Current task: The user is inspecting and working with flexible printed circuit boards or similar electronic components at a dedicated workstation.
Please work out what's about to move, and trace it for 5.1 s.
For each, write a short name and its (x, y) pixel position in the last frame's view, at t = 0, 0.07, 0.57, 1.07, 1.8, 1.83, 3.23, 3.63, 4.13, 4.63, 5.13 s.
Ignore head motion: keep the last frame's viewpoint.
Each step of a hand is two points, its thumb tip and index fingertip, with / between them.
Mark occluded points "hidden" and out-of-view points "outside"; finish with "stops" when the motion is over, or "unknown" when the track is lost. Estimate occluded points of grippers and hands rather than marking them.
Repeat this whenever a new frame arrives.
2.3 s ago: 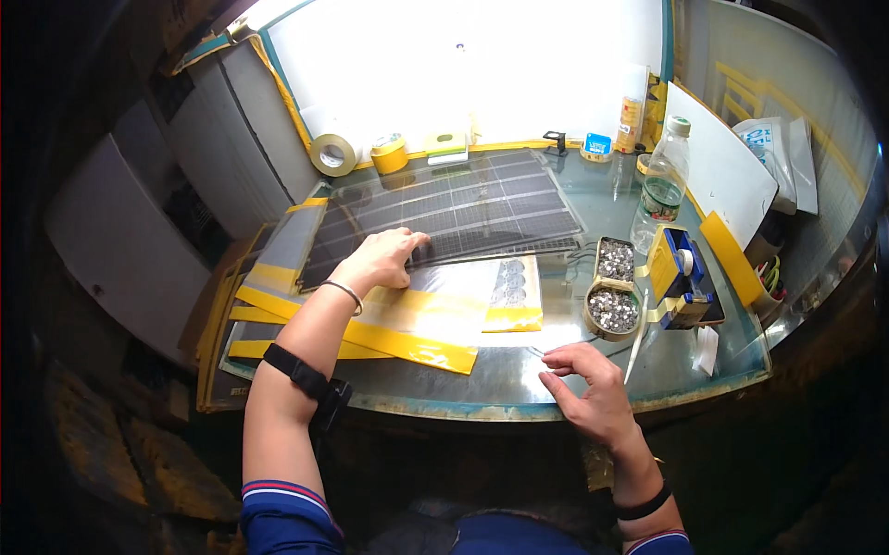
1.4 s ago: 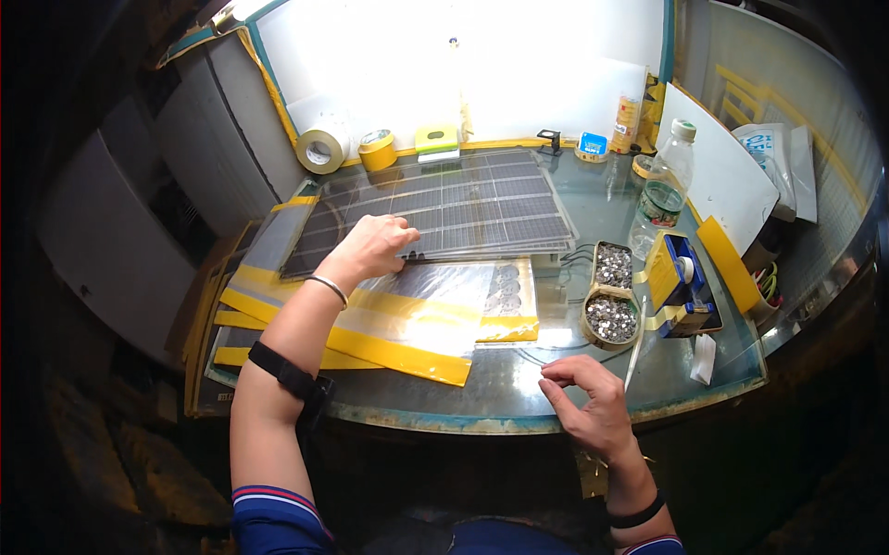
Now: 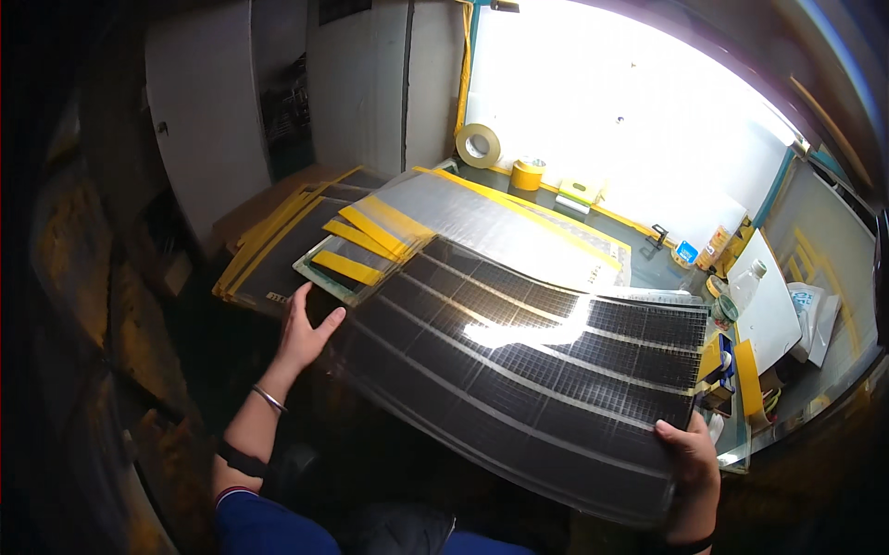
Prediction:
dark striped grid film sheet: (517, 372) (514, 375) (566, 235) (547, 239) (596, 277) (604, 287) (582, 449) (560, 475) (584, 449) (603, 444) (600, 451)
yellow-edged plastic sleeve labeled 20822: (451, 222) (451, 222) hidden hidden hidden hidden (477, 250) (491, 258) (480, 270) (487, 274) (469, 274)
left hand: (350, 320)/(327, 295) (341, 321)/(329, 321) (356, 243)/(356, 233) (355, 233)/(353, 227) (402, 206)/(404, 196) (421, 208)/(426, 197) (448, 322)/(434, 318) (445, 297)/(427, 298) (403, 352)/(397, 339) (431, 353)/(428, 348) (477, 357)/(480, 357)
right hand: (658, 423)/(662, 399) (663, 425)/(664, 402) (712, 371)/(724, 349) (686, 370)/(692, 348) (723, 403)/(729, 389) (739, 415)/(743, 405) outside outside outside/(664, 551) outside/(695, 542) (676, 547)/(692, 524)

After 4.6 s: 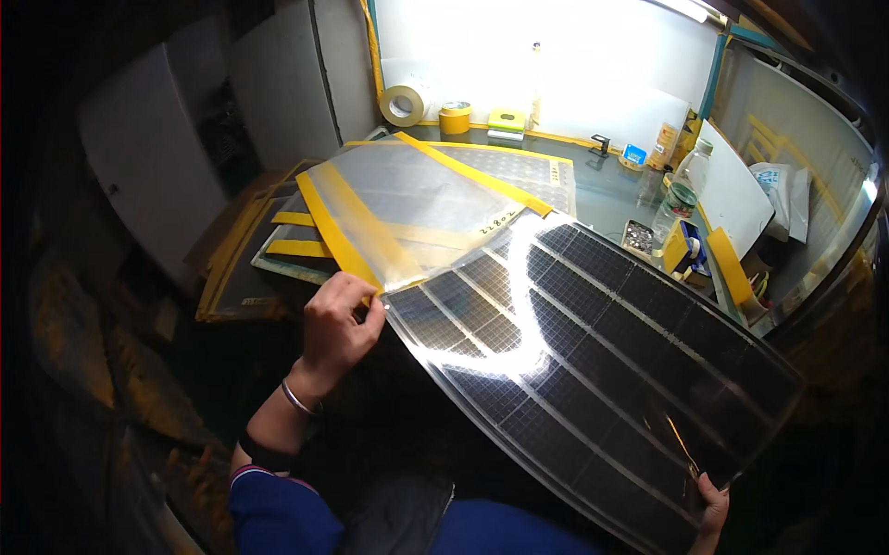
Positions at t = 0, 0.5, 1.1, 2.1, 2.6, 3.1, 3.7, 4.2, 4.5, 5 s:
dark striped grid film sheet: (590, 361) (585, 367) (462, 224) (361, 210) (307, 207) (251, 232) (253, 240) hidden hidden hidden
yellow-edged plastic sleeve labeled 20822: (410, 211) (401, 217) (467, 219) (365, 202) (304, 200) (250, 229) (240, 255) stops
yellow-edged plastic sleeve labeled 22801: (507, 178) (507, 178) (507, 178) (507, 178) (507, 178) (507, 178) (507, 178) (517, 169) (518, 177) (629, 200)
black-dotted film sheets: (507, 178) (507, 178) (507, 178) (507, 178) (507, 178) (507, 178) (507, 178) (517, 169) (518, 177) (629, 200)
left hand: (375, 300)/(371, 295) (428, 296)/(432, 296) (448, 357)/(446, 326) (311, 290)/(326, 297) (228, 281)/(228, 273) (244, 286)/(239, 284) (223, 292)/(215, 286) (503, 262)/(527, 240) (532, 255)/(538, 244) (465, 309)/(491, 263)
right hand: (704, 475)/(716, 450) (692, 459)/(705, 430) (477, 315)/(455, 335) (573, 310)/(570, 302) (588, 313)/(586, 306) (601, 310)/(600, 305) (580, 310)/(577, 304) (562, 298)/(557, 291) (560, 294)/(553, 287) (553, 293)/(549, 285)

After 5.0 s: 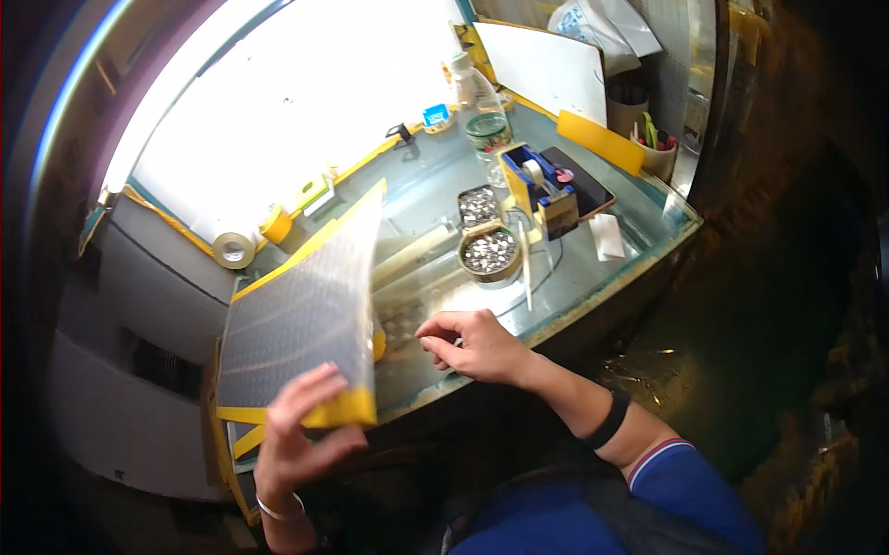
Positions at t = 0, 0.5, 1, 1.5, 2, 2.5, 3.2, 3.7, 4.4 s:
yellow-edged plastic sleeve labeled 22801: (306, 319) (316, 340) (317, 359) (320, 362) (322, 374) (346, 352) (373, 342) (359, 364) (306, 409)
black-dotted film sheets: (306, 319) (317, 339) (321, 357) (326, 358) (337, 364) (367, 306) (409, 280) (430, 299) (445, 305)
left hand: (355, 433)/(340, 382) (417, 411)/(399, 379) (378, 473)/(375, 473) (388, 480)/(384, 481) (396, 476)/(386, 481) (275, 462)/(281, 456) (221, 441)/(226, 434) (202, 443)/(214, 441) (264, 479)/(271, 474)
right hand: (427, 343)/(421, 335) (427, 344)/(419, 337) (465, 282)/(460, 265) (428, 303)/(414, 299) (399, 399)/(393, 397) (439, 394)/(428, 360) (600, 325)/(587, 260) (598, 295)/(578, 252) (579, 272)/(563, 244)

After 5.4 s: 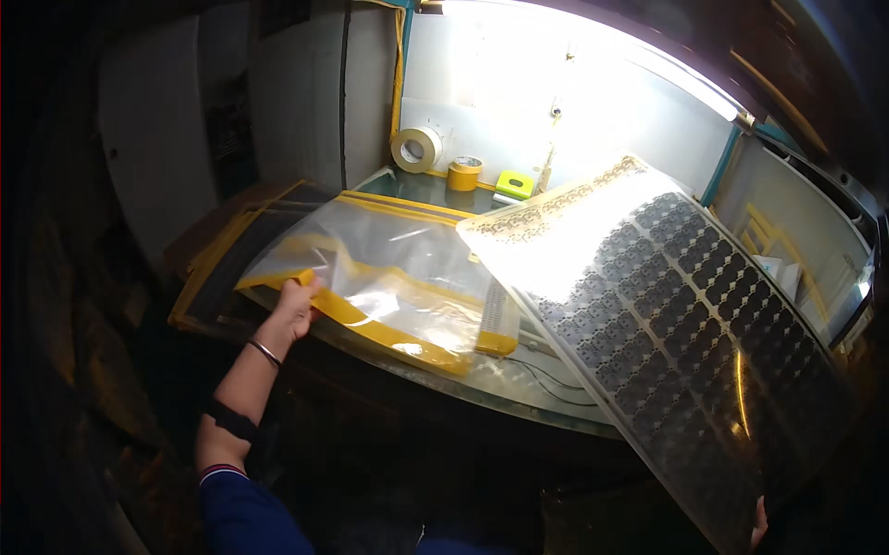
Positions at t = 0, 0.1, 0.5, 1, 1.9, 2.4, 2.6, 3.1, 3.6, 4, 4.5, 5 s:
yellow-edged plastic sleeve labeled 22801: (375, 277) (379, 290) (372, 280) (542, 257) stops
black-dotted film sheets: (660, 326) (659, 323) (644, 319) (585, 366) (549, 366) (549, 387) (553, 384) (534, 377) (469, 298) (479, 300) stops
clear film with fine printed pattern: (646, 333) (645, 330) (637, 323) (582, 373) (543, 369) (545, 387) (549, 383) (529, 376) (466, 297) (474, 299) stops
white-handled craft knife: (666, 380) (666, 380) (666, 380) (666, 380) (666, 380) (666, 380) (666, 380) (666, 380) (666, 380) (661, 380) (675, 422) (602, 383)
left hand: (316, 275)/(316, 268) (339, 284)/(339, 277) (435, 297)/(440, 321) (275, 338)/(289, 330) (446, 532)/(455, 452) (338, 372)/(365, 371) (371, 392)/(379, 382) (362, 408)/(367, 379) (434, 364)/(421, 354) (447, 388)/(452, 386) (533, 403)/(533, 372) (524, 375)/(537, 348)
right hand: (762, 496)/(745, 487) (757, 496)/(742, 486) (749, 474)/(738, 459) (718, 402)/(709, 377) (547, 414)/(523, 404) (609, 440)/(583, 429) (616, 435)/(595, 410) (617, 414)/(603, 372) (617, 388)/(603, 367) (653, 385)/(671, 359) (674, 418)/(666, 402) (584, 396)/(586, 369)

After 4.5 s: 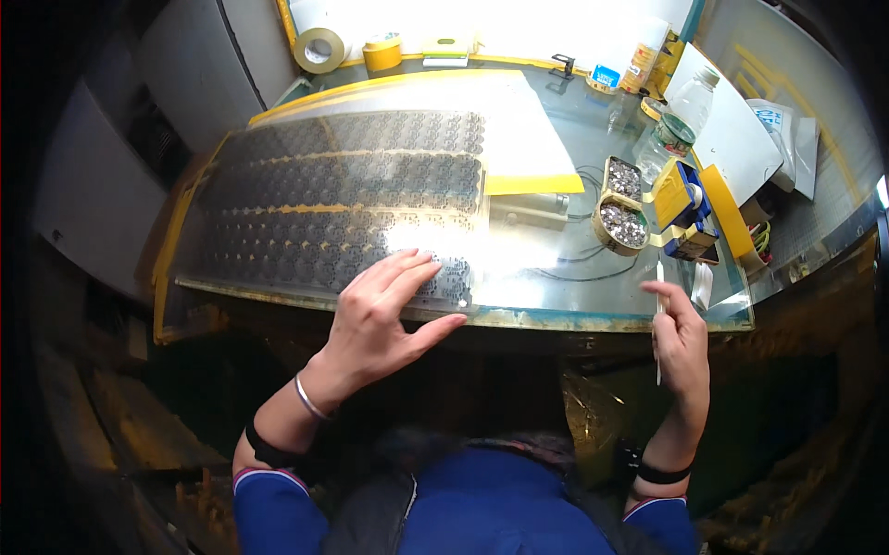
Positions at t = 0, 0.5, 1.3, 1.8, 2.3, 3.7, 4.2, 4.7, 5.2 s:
black-dotted film sheets: (340, 201) (340, 201) (340, 201) (367, 194) (321, 196) (382, 157) (449, 182) (449, 177) (451, 173)
clear film with fine printed pattern: (340, 201) (352, 201) (350, 196) (249, 156) (134, 191) (350, 254) stops
white-handled craft knife: (660, 319) (539, 271) (498, 285) (488, 294) (458, 257) (504, 263) (627, 278) (621, 327) (606, 346)
left hand: (448, 308)/(437, 270) (433, 274)/(438, 238) (420, 275)/(410, 232) (183, 250)/(194, 222) (71, 340)/(76, 317) (446, 284)/(460, 280) (493, 335)/(498, 304) (513, 347)/(521, 299) (528, 333)/(523, 294)
right hand: (659, 314)/(648, 290) (517, 292)/(514, 255) (476, 336)/(463, 284) (459, 323)/(455, 304) (438, 279)/(423, 259) (492, 283)/(466, 257) (613, 279)/(584, 238) (613, 323)/(595, 305) (574, 332)/(576, 316)

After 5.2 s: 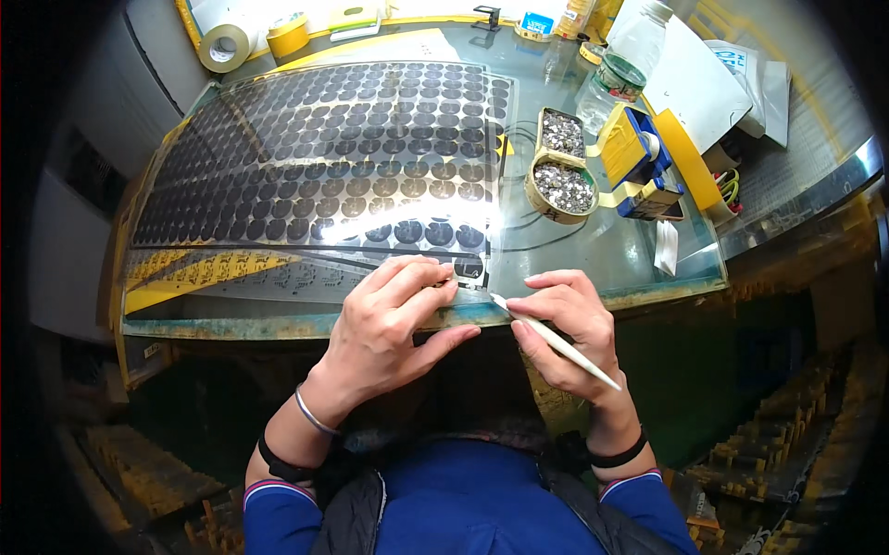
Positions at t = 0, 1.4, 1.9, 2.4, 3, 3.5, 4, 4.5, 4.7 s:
white-handled craft knife: (556, 343) (521, 365) (554, 314) (525, 288) (557, 312) (571, 339) (575, 348) (567, 349) (564, 350)
left hand: (465, 331)/(451, 289) (462, 332)/(456, 285) (472, 326)/(456, 284) (461, 284)/(463, 271) (470, 266)/(473, 272) (481, 295)/(485, 292) (482, 317)/(490, 301) stops
right hand: (519, 325)/(517, 307) (491, 321)/(491, 312) (519, 270)/(530, 264) (493, 272)/(495, 258) (499, 283)/(509, 264) (501, 309)/(524, 286) (507, 312)/(538, 297) unknown

